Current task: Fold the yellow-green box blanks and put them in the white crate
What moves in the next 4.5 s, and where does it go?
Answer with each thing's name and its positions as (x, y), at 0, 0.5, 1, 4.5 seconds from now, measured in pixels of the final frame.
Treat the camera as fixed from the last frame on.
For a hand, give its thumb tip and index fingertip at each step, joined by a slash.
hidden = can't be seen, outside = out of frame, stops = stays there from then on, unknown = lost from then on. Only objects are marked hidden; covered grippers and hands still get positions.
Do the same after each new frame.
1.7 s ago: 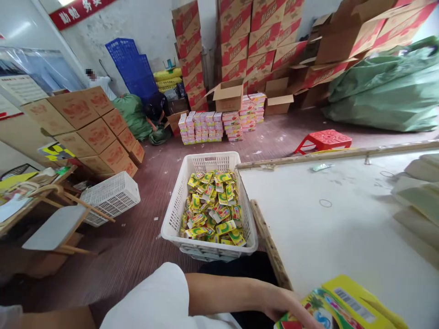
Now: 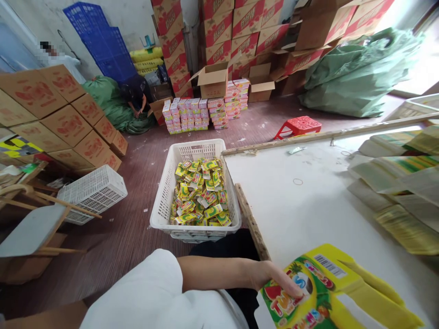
stack of yellow-green box blanks: hidden (322, 292) (276, 271) (354, 294)

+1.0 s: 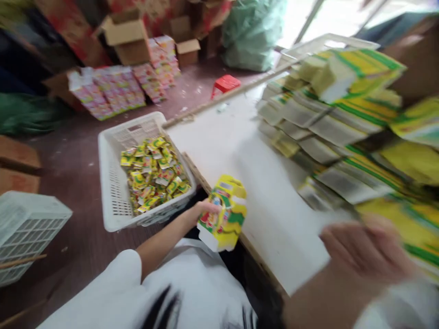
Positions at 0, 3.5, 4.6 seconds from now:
stack of yellow-green box blanks: (224, 214) (265, 202) (286, 200)
left hand: (218, 214)/(233, 213) (262, 220)/(266, 180) (267, 213)/(289, 179)
right hand: (358, 222)/(334, 221) (353, 242)/(328, 230) outside

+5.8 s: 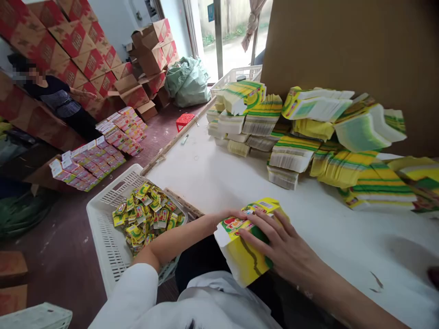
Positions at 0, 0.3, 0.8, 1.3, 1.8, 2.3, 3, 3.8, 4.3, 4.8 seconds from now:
stack of yellow-green box blanks: (248, 239) (237, 220) (232, 205) (237, 202) (236, 201) (234, 200) (231, 195) (237, 195) (239, 194) (241, 195)
right hand: (270, 240)/(238, 231) (247, 223)/(229, 198) (239, 222)/(233, 189) (250, 222)/(252, 187) (250, 224)/(252, 188) (242, 221)/(252, 185) (233, 209)/(246, 182) (237, 212)/(248, 182) (247, 222)/(256, 199) (246, 222)/(252, 198)

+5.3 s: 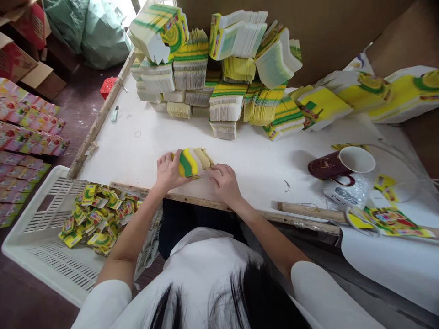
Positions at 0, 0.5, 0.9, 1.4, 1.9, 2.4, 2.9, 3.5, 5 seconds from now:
yellow-green box blank: hidden hidden hidden hidden (191, 179) (199, 182) (195, 197) stops
right hand: (214, 176)/(206, 170) (214, 174)/(206, 173) (211, 174)/(208, 175) (206, 172)/(206, 171) (194, 180)/(194, 177) (205, 178)/(204, 179) (208, 204)/(208, 196) (211, 176)/(208, 181) (217, 197)/(210, 197)

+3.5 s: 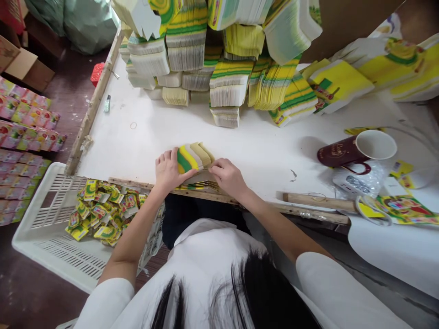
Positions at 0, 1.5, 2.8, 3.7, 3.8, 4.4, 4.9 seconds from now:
right hand: (212, 169)/(209, 174) (219, 190)/(212, 190) (208, 164)/(206, 165) (205, 166)/(200, 166) (208, 168)/(202, 169) (210, 163)/(203, 160) (202, 162)/(202, 163)

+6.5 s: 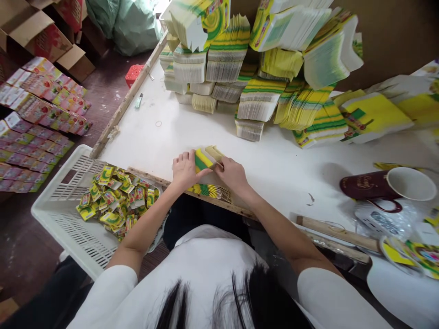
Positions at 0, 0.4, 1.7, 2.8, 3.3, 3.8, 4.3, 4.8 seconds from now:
right hand: (219, 166)/(219, 166) (207, 172)/(210, 177) (215, 168)/(219, 176) (227, 167)/(222, 165) (219, 164)/(220, 165) (207, 170)/(209, 175) (224, 179)/(220, 176) (222, 163)/(222, 165)

